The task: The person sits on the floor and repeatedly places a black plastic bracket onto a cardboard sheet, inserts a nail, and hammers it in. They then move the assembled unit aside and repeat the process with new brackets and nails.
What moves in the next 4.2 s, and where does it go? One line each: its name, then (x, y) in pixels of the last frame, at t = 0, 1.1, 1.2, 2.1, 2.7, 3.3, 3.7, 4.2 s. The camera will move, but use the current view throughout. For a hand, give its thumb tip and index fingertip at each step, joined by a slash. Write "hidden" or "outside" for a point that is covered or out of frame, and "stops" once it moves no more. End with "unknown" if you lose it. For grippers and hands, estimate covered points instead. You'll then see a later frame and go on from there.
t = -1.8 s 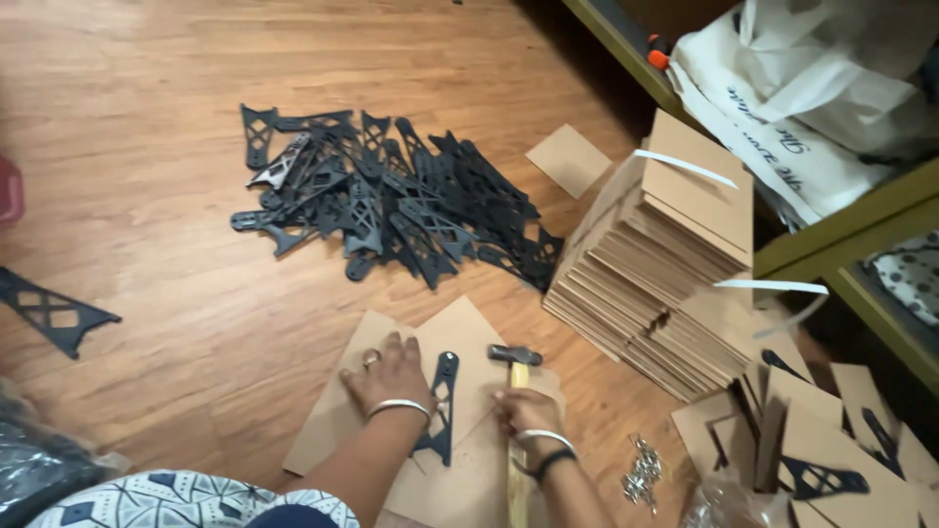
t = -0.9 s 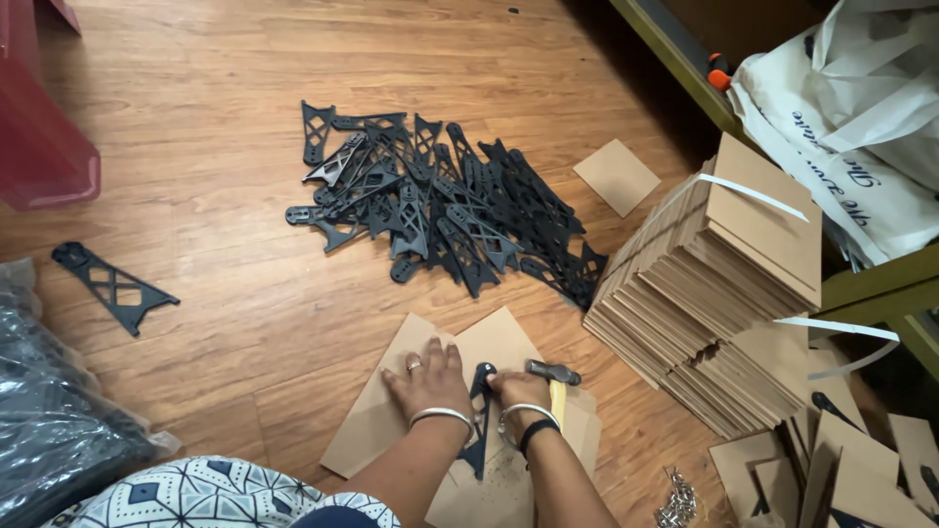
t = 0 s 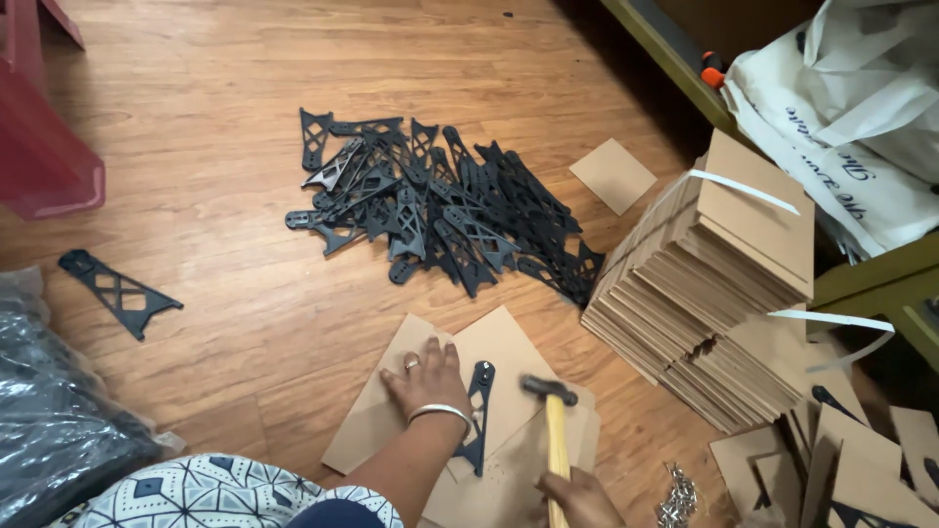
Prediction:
wooden-handled hammer: (558, 455) (564, 415) (597, 405) (592, 452) (589, 465) (599, 432) (574, 410) (571, 404)
brown cardboard sheet: (481, 384) (477, 382) (478, 381) (483, 383) (509, 387) (473, 390) (467, 382) (469, 383)
left hand: (459, 392)/(446, 341) (463, 402)/(443, 339) (468, 411)/(442, 338) (518, 455)/(493, 367) (476, 391)/(483, 373) (474, 464)/(454, 371) (462, 452)/(444, 367) (469, 458)/(446, 366)
right hand: (540, 477)/(543, 486) (544, 455)/(568, 433) (556, 452)/(587, 436) (509, 479)/(577, 472) (503, 477)/(558, 473) (558, 462)/(571, 447) (543, 443)/(565, 437) (542, 439)/(564, 427)

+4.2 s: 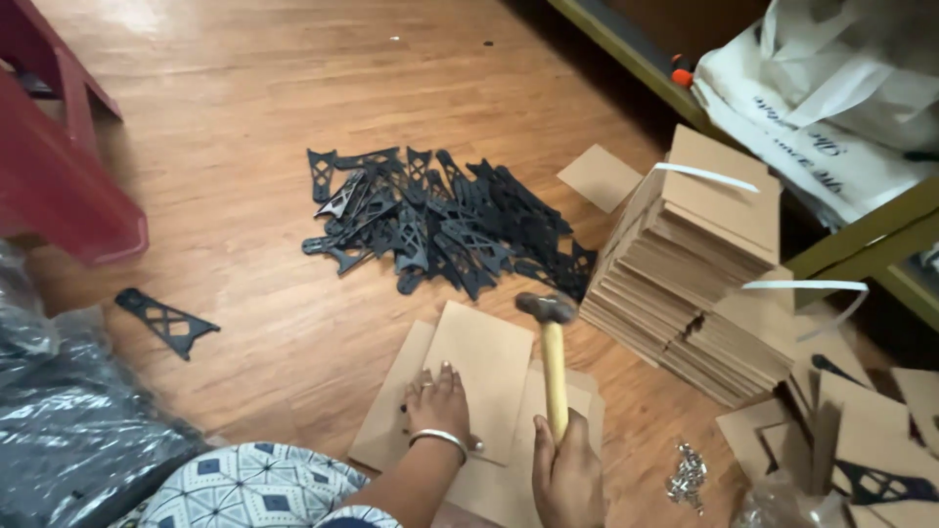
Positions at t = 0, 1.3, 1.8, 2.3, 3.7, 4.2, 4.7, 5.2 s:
wooden-handled hammer: (555, 384) (579, 444) (551, 458) stops
black plastic bracket: hidden hidden (867, 512) outside stops
brown cardboard sheet: (474, 381) (497, 382) (831, 474) outside stops
black plastic bracket: (166, 321) (166, 321) hidden hidden (186, 299) (534, 406) (507, 428) (474, 430)
brown cardboard sheet: hidden hidden (774, 320) (776, 318) hidden (485, 412) (490, 400) (476, 398)
left hand: (477, 449)/(450, 367) (501, 427)/(478, 385) (364, 353)/(360, 348) (374, 382)/(363, 372) (210, 301)/(173, 312) (522, 459)/(513, 419) (445, 441)/(447, 376) (443, 412)/(449, 375)
right hand: (539, 424)/(561, 413) (521, 483)/(558, 450) (838, 502)/(789, 500) (726, 369)/(760, 334) unknown

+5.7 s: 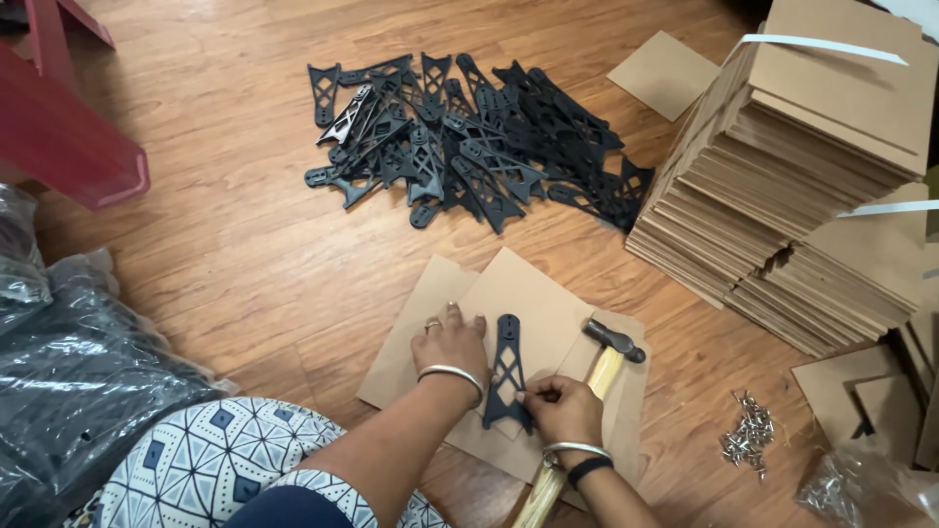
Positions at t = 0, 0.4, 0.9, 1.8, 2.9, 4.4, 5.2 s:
wooden-handled hammer: (575, 425) (575, 425) (575, 425) (575, 425) (575, 425) (634, 328) hidden
small metal nail: hidden hidden hidden (793, 401) (510, 315) stops
left hand: (488, 374)/(479, 315) (490, 373)/(478, 316) (509, 368)/(469, 306) (502, 364)/(462, 307) (503, 364)/(463, 303) (509, 363)/(465, 293) (502, 350)/(464, 288)
right hand: (520, 395)/(528, 394) (519, 394)/(528, 394) (523, 396)/(531, 396) (784, 394)/(792, 388) (518, 312)/(519, 315) (616, 392)/(644, 366) unknown

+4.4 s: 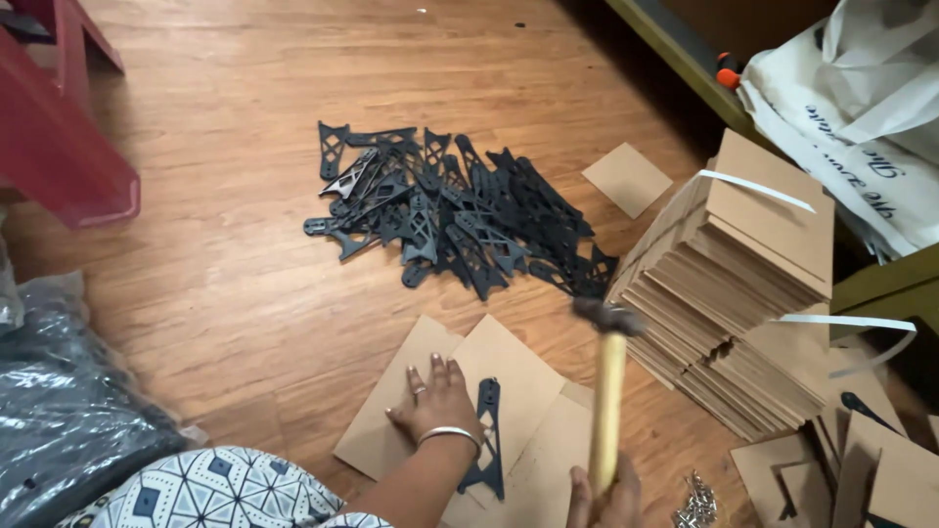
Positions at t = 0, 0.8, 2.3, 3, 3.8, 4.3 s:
wooden-handled hammer: (607, 408) hidden (558, 476) stops
small metal nail: hidden hidden hidden (517, 426) (496, 404) (488, 402)
left hand: (487, 433)/(449, 358) (481, 419)/(449, 354) (480, 436)/(451, 364) (470, 430)/(445, 365) (467, 413)/(447, 364) (465, 404)/(443, 361)

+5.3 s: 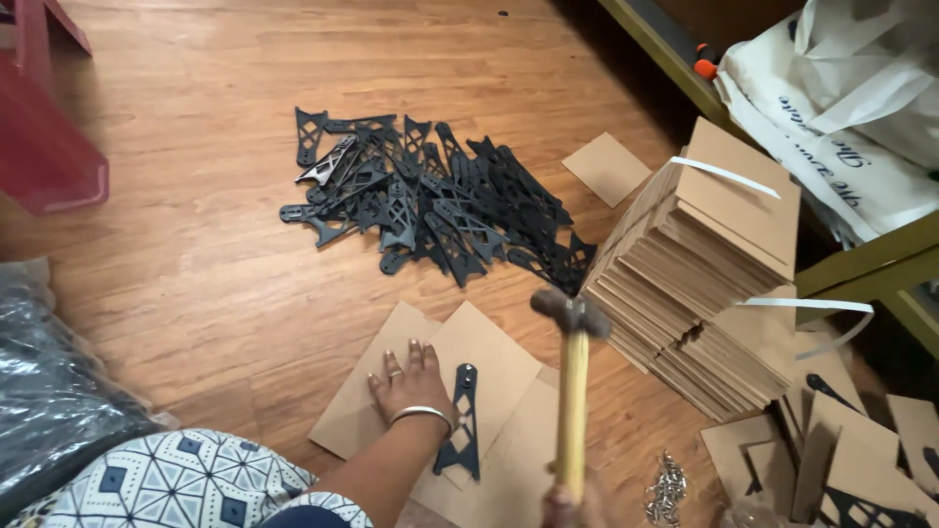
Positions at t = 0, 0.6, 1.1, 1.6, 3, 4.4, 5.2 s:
wooden-handled hammer: (572, 411) (566, 415) (560, 418) (563, 434) (540, 384) hidden (587, 450)
black plastic bracket: (461, 422) (468, 419) (471, 417) (447, 401) hidden hidden outside
brown cardboard sheet: (462, 386) (470, 384) (471, 384) (456, 385) (477, 366) (486, 402) outside
left hand: (462, 411)/(424, 340) (468, 417)/(429, 341) (471, 415)/(455, 349) (467, 426)/(472, 393) (473, 436)/(443, 350) (479, 436)/(456, 386) unknown

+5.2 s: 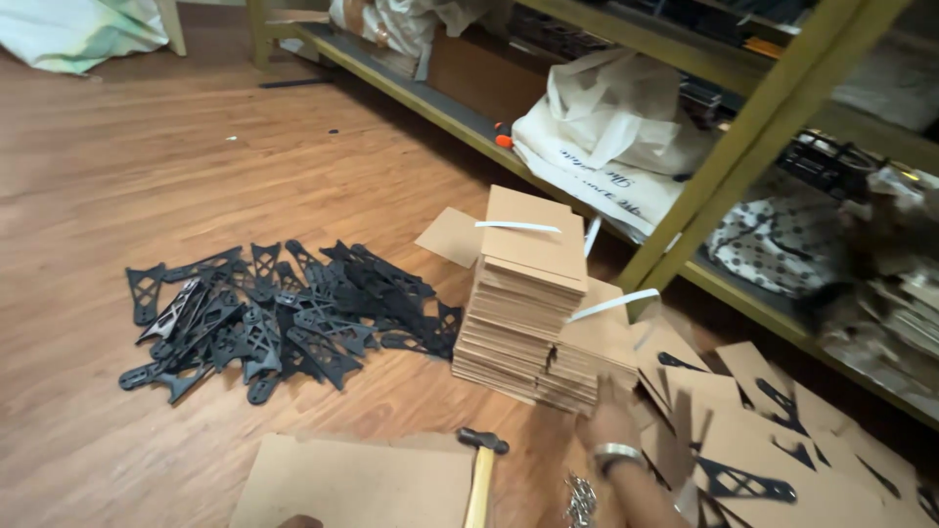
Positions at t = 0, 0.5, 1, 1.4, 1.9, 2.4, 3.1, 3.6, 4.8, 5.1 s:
brown cardboard sheet: (602, 323) (608, 348) (379, 472) (363, 488) (383, 480) (382, 477) (382, 492) stops
black plastic bracket: hidden hidden hidden (347, 365) (346, 370) (388, 421) outside stops
right hand: (584, 412)/(603, 376) (590, 397)/(588, 400) (348, 511)/(363, 498) (354, 392)/(373, 372) (348, 391)/(367, 370) (381, 465)/(411, 445) outside stops

